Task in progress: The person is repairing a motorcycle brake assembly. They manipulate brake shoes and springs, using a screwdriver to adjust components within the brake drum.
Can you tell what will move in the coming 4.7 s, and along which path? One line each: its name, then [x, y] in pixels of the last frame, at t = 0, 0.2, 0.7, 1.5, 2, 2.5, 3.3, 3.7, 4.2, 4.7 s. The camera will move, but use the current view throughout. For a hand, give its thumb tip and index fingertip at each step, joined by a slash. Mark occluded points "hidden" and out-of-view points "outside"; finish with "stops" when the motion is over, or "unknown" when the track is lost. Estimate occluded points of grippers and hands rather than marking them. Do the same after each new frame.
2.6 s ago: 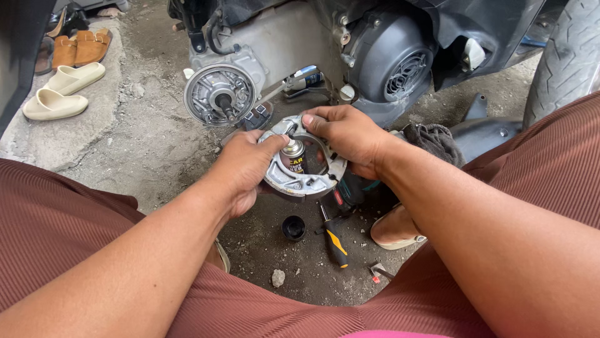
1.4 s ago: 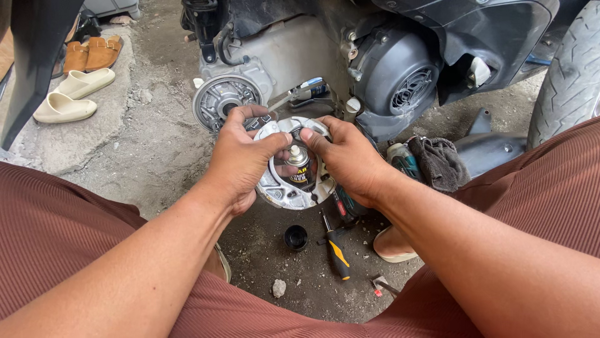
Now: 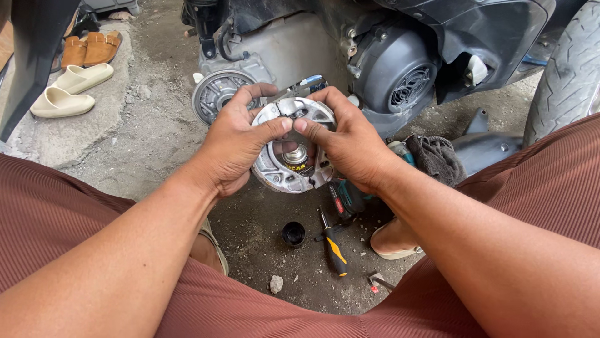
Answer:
silver brake shoe pair with springs: [294, 146] [295, 149] [300, 150] [305, 151] [309, 156] [305, 156] [293, 147] [309, 140] [280, 168] [294, 158]
black and yellow screwdriver: [333, 248] [333, 248] [333, 248] [333, 248] [333, 248] [333, 248] [333, 248] [350, 228] [298, 199] [271, 61]
left hand: [290, 120]/[280, 90] [292, 124]/[288, 97] [295, 122]/[287, 101] [303, 126]/[300, 116] [299, 117]/[306, 123] [278, 111]/[288, 127] [255, 111]/[266, 125] [272, 110]/[283, 120] [251, 137]/[260, 150] [266, 123]/[276, 136]
right hand: [296, 123]/[301, 112] [297, 124]/[299, 116] [299, 118]/[298, 118] [306, 123]/[299, 112] [303, 127]/[302, 108] [308, 124]/[318, 124] [341, 221]/[350, 225] [369, 254]/[370, 242] [312, 230]/[316, 232] [331, 137]/[331, 117]

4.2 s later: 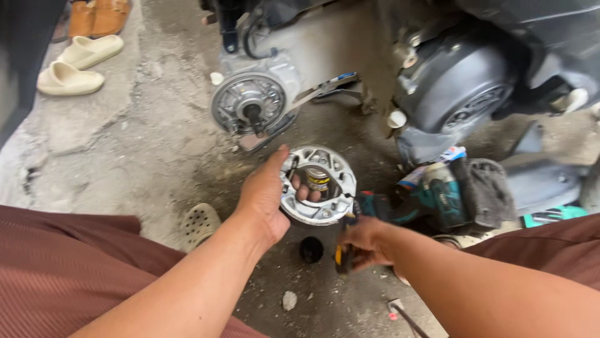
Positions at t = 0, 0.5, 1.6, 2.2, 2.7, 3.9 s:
silver brake shoe pair with springs: [316, 186] [336, 181] [351, 197] [343, 199] [343, 196] [360, 222]
black and yellow screwdriver: [346, 242] hidden hidden [463, 311] [458, 282] [457, 267]
left hand: [286, 147]/[295, 164] [307, 137]/[317, 153] [321, 151]/[339, 151] [320, 153]/[333, 155] [312, 156]/[324, 163] [336, 169]/[350, 174]
right hand: [339, 243]/[342, 244] [396, 173]/[391, 140] [379, 205]/[374, 177] [372, 210]/[371, 188] [366, 205]/[361, 177] [374, 213]/[365, 155]

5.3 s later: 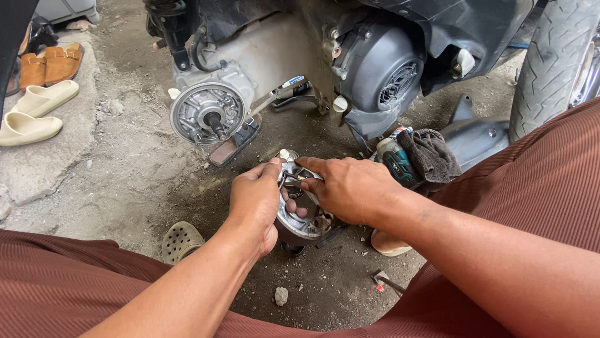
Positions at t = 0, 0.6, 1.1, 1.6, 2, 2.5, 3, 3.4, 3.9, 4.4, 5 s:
silver brake shoe pair with springs: [304, 200] [300, 192] [306, 187] [289, 176] [267, 196] [277, 187] [301, 176] [304, 176] [302, 174] [300, 170] [294, 157]
black and yellow screwdriver: [323, 184] [382, 209] [353, 210] [336, 219] [336, 243] [329, 243] stops
left hand: [276, 159]/[292, 167] [269, 157]/[286, 163] [277, 150]/[290, 145] [251, 149]/[268, 162] [231, 170]/[248, 181] [249, 160]/[255, 156] [279, 152]/[267, 149] [271, 136]/[287, 145] [292, 155]/[296, 145] [292, 154]/[287, 139] [286, 148]/[274, 128]
right hand: [303, 183]/[302, 158] [313, 168]/[321, 176] [296, 161]/[306, 174] [326, 157]/[325, 169] [317, 205]/[322, 208] [259, 169]/[266, 186] [300, 150]/[293, 154] [302, 148]/[301, 151] [300, 150]/[297, 152] [295, 146]/[298, 149] [297, 134]/[299, 135]

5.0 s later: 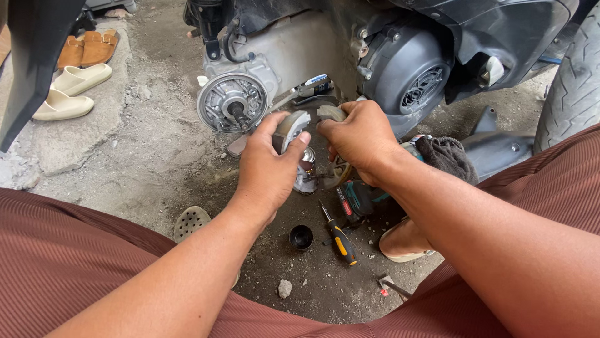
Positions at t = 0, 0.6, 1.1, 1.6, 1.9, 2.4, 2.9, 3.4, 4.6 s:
silver brake shoe pair with springs: [313, 150] [318, 152] [321, 158] [321, 157] [321, 153] [319, 155] [320, 150] [316, 150] [299, 124]
left hand: [306, 140]/[295, 120] [314, 151]/[310, 131] [319, 154]/[311, 128] [317, 148]/[311, 134] [313, 140]/[308, 131] [307, 137]/[309, 135] [300, 129]/[312, 131] [294, 122]/[309, 129] [258, 102]/[301, 102]
right hand: [318, 128]/[319, 129] [316, 132]/[320, 132] [320, 131]/[319, 136] [322, 126]/[319, 131] [331, 105]/[314, 120] [326, 104]/[312, 122] [321, 96]/[305, 119] [306, 105]/[300, 120] [315, 100]/[309, 86]

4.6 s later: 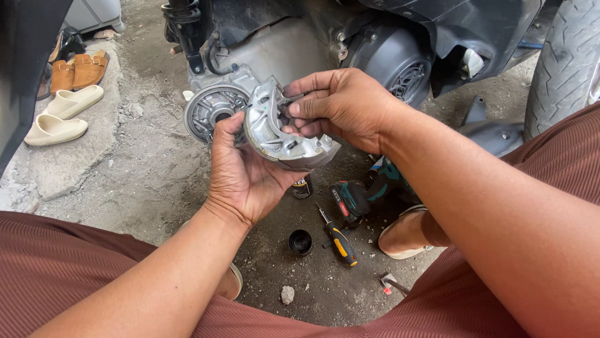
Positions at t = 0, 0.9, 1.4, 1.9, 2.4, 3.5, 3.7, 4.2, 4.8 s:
silver brake shoe pair with springs: [281, 131] [265, 130] [266, 127] [271, 135] [266, 144] [249, 137] [251, 137] [265, 144] [268, 147]
left hand: [238, 113]/[282, 109] [226, 109]/[278, 105] [226, 110]/[274, 105] [238, 117]/[274, 117] [233, 112]/[277, 121] [222, 104]/[280, 105] [226, 102]/[283, 100] [237, 92]/[290, 100] [253, 104]/[295, 106]
right hand: [295, 107]/[289, 94] [293, 105]/[294, 104] [279, 105]/[280, 93] [286, 120]/[287, 109] [288, 129]/[282, 122] [293, 98]/[289, 105] [285, 109]/[282, 111] [289, 113]/[288, 129] [294, 122]/[289, 130]

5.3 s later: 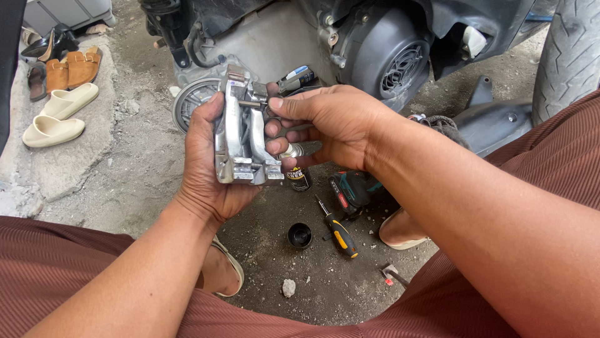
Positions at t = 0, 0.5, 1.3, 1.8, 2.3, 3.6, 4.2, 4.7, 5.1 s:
silver brake shoe pair with springs: [245, 130] [241, 123] [234, 129] [242, 129] [261, 144] [269, 142] [278, 147] [279, 136] [280, 116]
left hand: [214, 89]/[274, 90] [202, 86]/[264, 84] [222, 102]/[274, 101] [235, 101]/[269, 105] [247, 115]/[273, 122] [255, 113]/[296, 120] [260, 114]/[291, 119] [247, 107]/[270, 113] [242, 86]/[263, 85]
right hand: [274, 103]/[270, 111] [271, 97]/[273, 95] [277, 99]/[271, 93] [287, 97]/[281, 95] [287, 105]/[283, 106] [291, 112]/[275, 123] [295, 113]/[276, 122] [294, 107]/[274, 110] [300, 86]/[285, 96]

